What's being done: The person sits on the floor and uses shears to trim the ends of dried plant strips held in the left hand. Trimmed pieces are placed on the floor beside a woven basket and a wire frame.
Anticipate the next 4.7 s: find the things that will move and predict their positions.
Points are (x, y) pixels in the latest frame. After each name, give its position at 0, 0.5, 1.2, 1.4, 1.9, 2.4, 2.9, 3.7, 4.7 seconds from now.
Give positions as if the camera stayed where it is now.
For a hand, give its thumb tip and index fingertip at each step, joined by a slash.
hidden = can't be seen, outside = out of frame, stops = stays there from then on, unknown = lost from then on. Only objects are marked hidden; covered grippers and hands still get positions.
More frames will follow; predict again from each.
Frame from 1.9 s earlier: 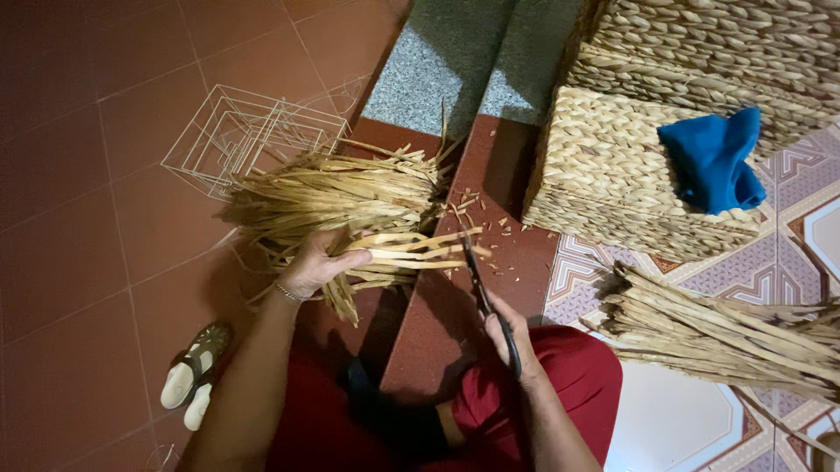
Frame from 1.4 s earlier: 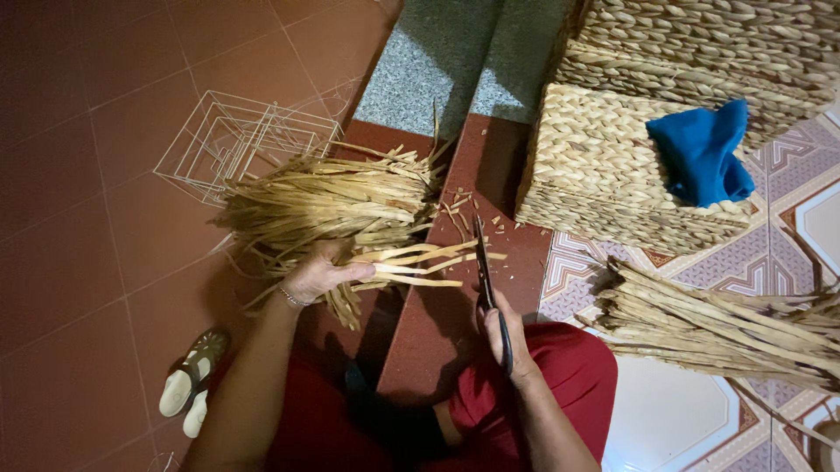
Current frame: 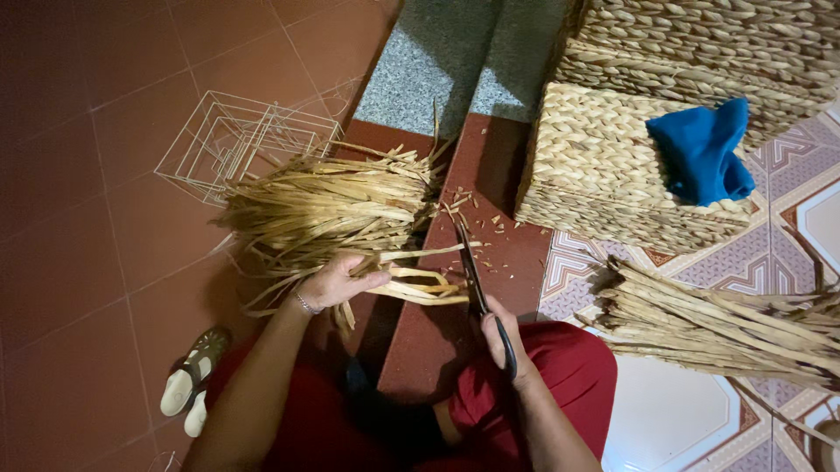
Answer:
black-handled metal shears: (478, 296) (505, 285) (477, 277) (475, 284) (473, 289) stops
small bunch of dried plant strips: (374, 277) (375, 272) (343, 215) (379, 216) (478, 304) (702, 342) (772, 364) hidden hidden
left hand: (386, 281)/(393, 272) (387, 275)/(388, 272) (351, 212)/(354, 236) (389, 225)/(386, 237) (495, 325)/(488, 306) (530, 350)/(529, 290) (455, 332)/(455, 293) (447, 332)/(453, 303) (430, 326)/(438, 303)
right hand: (484, 314)/(472, 299) (496, 285)/(488, 295) (469, 302)/(487, 272) (462, 310)/(475, 293) (448, 340)/(458, 321) (682, 328)/(672, 332) (791, 364)/(792, 371) (667, 348)/(701, 334) (668, 317)/(667, 306)

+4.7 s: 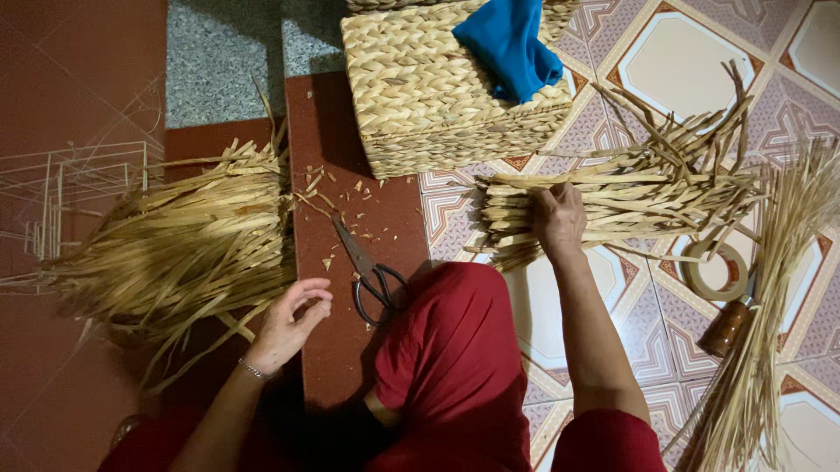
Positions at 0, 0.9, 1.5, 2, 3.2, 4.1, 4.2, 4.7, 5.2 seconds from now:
thicker bunch of dried plant strips: hidden hidden hidden hidden (263, 305) (282, 280) (292, 289) (319, 297) (326, 311)
left hand: (327, 309)/(327, 284) (337, 295)/(338, 276) (463, 174)/(459, 167) (432, 194)/(431, 183) (280, 306)/(263, 274) (295, 251)/(304, 246) (313, 257)/(320, 249) (327, 265)/(343, 263) (341, 271)/(347, 282)
right hand: (538, 202)/(533, 193) (518, 209)/(519, 196) (520, 215)/(520, 208) (505, 210)/(507, 198) (343, 270)/(348, 262) (332, 259)/(332, 246) (334, 254)/(331, 242) (349, 246)/(346, 244) (340, 245)/(333, 254)

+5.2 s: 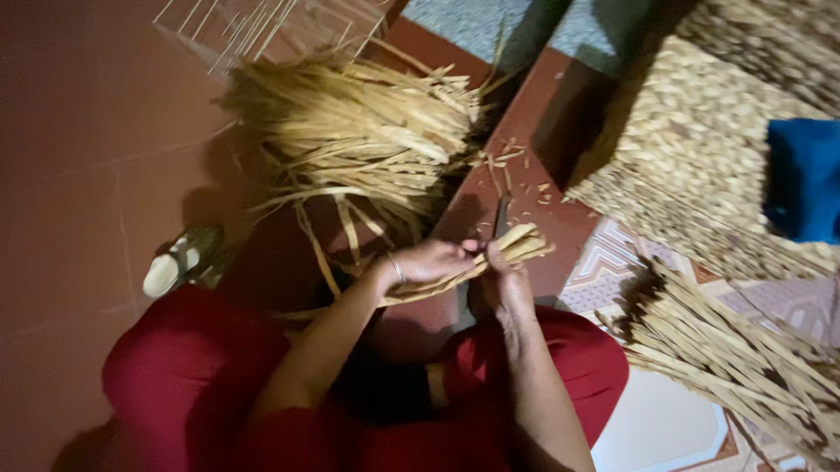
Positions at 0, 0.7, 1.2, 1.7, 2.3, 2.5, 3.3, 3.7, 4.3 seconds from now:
thicker bunch of dried plant strips: (433, 285) (429, 297) (439, 291) (450, 272) (451, 263) (451, 270) (434, 238) (405, 214) (408, 200)
left hand: (470, 262)/(461, 270) (359, 235)/(367, 220) (393, 204)/(396, 199) (481, 238)/(479, 248) (485, 256)/(489, 242) (494, 269)/(500, 243) (469, 224)/(472, 219) (445, 185)/(446, 202) (445, 185)/(443, 183)
right hand: (492, 244)/(479, 246) (487, 246)/(480, 250) (492, 242)/(484, 245) (498, 242)/(490, 235) (493, 244)/(487, 233) (499, 246)/(493, 227) (478, 259)/(502, 241) (492, 274)/(510, 256) (493, 238)/(493, 234)

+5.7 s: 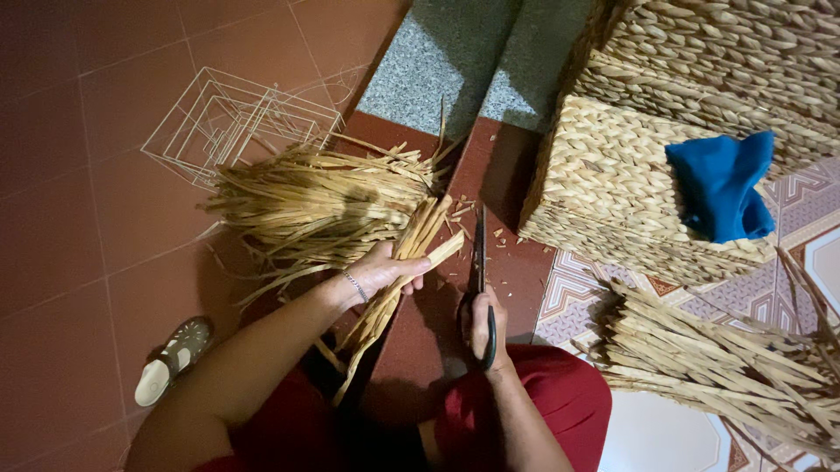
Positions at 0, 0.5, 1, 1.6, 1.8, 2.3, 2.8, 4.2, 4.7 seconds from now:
black-handled metal shears: (479, 282) (495, 278) (484, 285) (483, 286) (482, 288) (493, 299) (481, 296) (491, 298) (483, 295)
thicker bunch of dried plant strips: (392, 282) (393, 283) (392, 291) (395, 293) (403, 302) (395, 294) (393, 294) (399, 287) (399, 289)
left hand: (428, 264)/(425, 269) (427, 249)/(429, 268) (435, 267)/(429, 280) (436, 269)/(426, 282) (445, 281)/(437, 289) (437, 279)/(433, 282) (433, 284)/(427, 287) (429, 274)/(429, 267) (427, 273)/(430, 280)
right hand: (483, 292)/(465, 294) (503, 294)/(468, 275) (482, 301)/(465, 276) (479, 299)/(465, 286) (480, 302)/(465, 288) (487, 314)/(461, 292) (474, 313)/(449, 289) (482, 313)/(456, 293) (473, 311)/(460, 291)

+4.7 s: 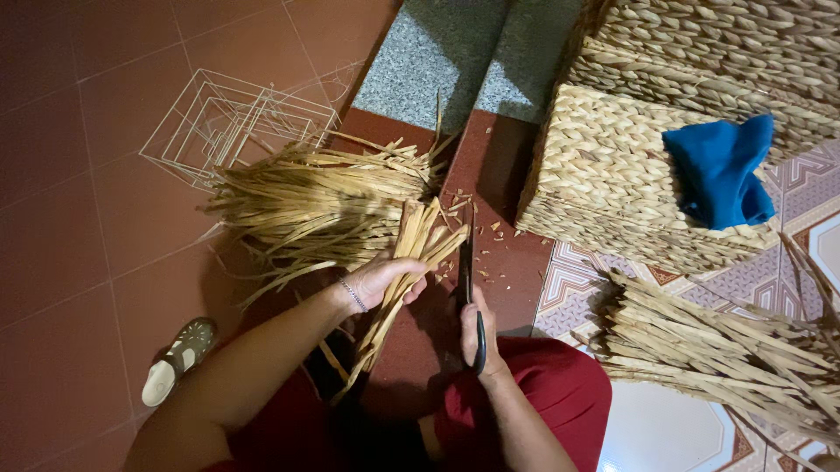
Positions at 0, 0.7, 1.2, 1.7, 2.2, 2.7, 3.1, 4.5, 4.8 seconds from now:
black-handled metal shears: (467, 286) (513, 278) (510, 279) (474, 283) (463, 290) (468, 290) (489, 284) (475, 288) (480, 290)
thicker bunch of dried plant strips: (396, 285) (411, 317) (413, 319) (400, 295) (394, 290) (401, 292) (405, 305) (389, 301) (395, 299)
left hand: (424, 267)/(427, 274) (440, 314)/(441, 310) (449, 304)/(450, 306) (436, 275)/(439, 266) (432, 269)/(434, 256) (439, 275)/(441, 266) (441, 286)/(442, 287) (425, 283)/(416, 263) (434, 283)/(423, 263)
right hand: (471, 304)/(458, 285) (470, 294)/(495, 265) (471, 300)/(490, 268) (472, 301)/(461, 277) (462, 304)/(457, 279) (473, 306)/(458, 305) (474, 296)/(471, 281) (464, 304)/(481, 272) (470, 304)/(484, 275)

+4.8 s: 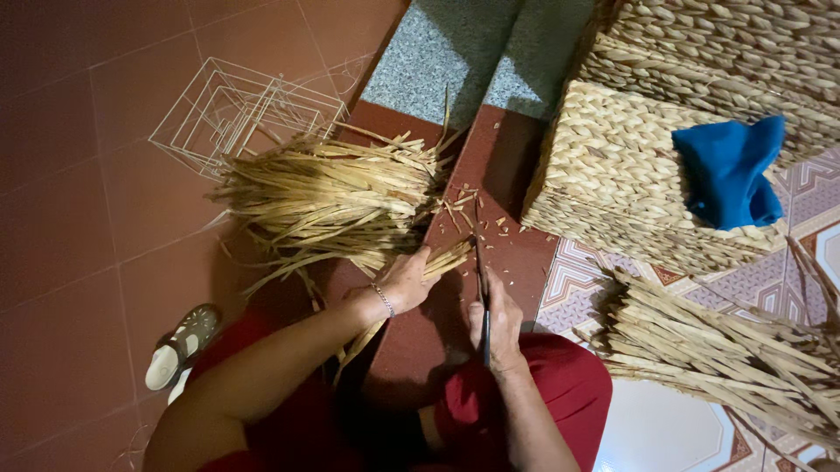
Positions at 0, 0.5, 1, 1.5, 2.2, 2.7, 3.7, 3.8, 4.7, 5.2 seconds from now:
black-handled metal shears: (483, 283) (515, 267) (548, 224) (497, 249) (473, 285) (468, 292) (460, 305) (460, 305) (460, 305) (469, 293)
thicker bunch of dried plant strips: (398, 291) (408, 270) (422, 254) (427, 255) (345, 155) (353, 171) (360, 179) (368, 183) (423, 217) (409, 205)
left hand: (437, 276)/(426, 257) (453, 258)/(446, 229) (468, 233)/(453, 224) (477, 223)/(454, 212) (346, 101)/(340, 92) (356, 119)/(368, 102) (261, 106)/(265, 108) (261, 104)/(240, 106) (455, 212)/(456, 217) (431, 200)/(439, 206)
right hand: (472, 297)/(487, 269) (506, 276)/(495, 280) (522, 258)/(553, 200) (501, 289)/(520, 223) (472, 299)/(488, 276) (463, 309)/(477, 285) (469, 252)/(466, 245) (475, 243)/(474, 237) (584, 226)/(605, 221) (461, 330)/(476, 301)

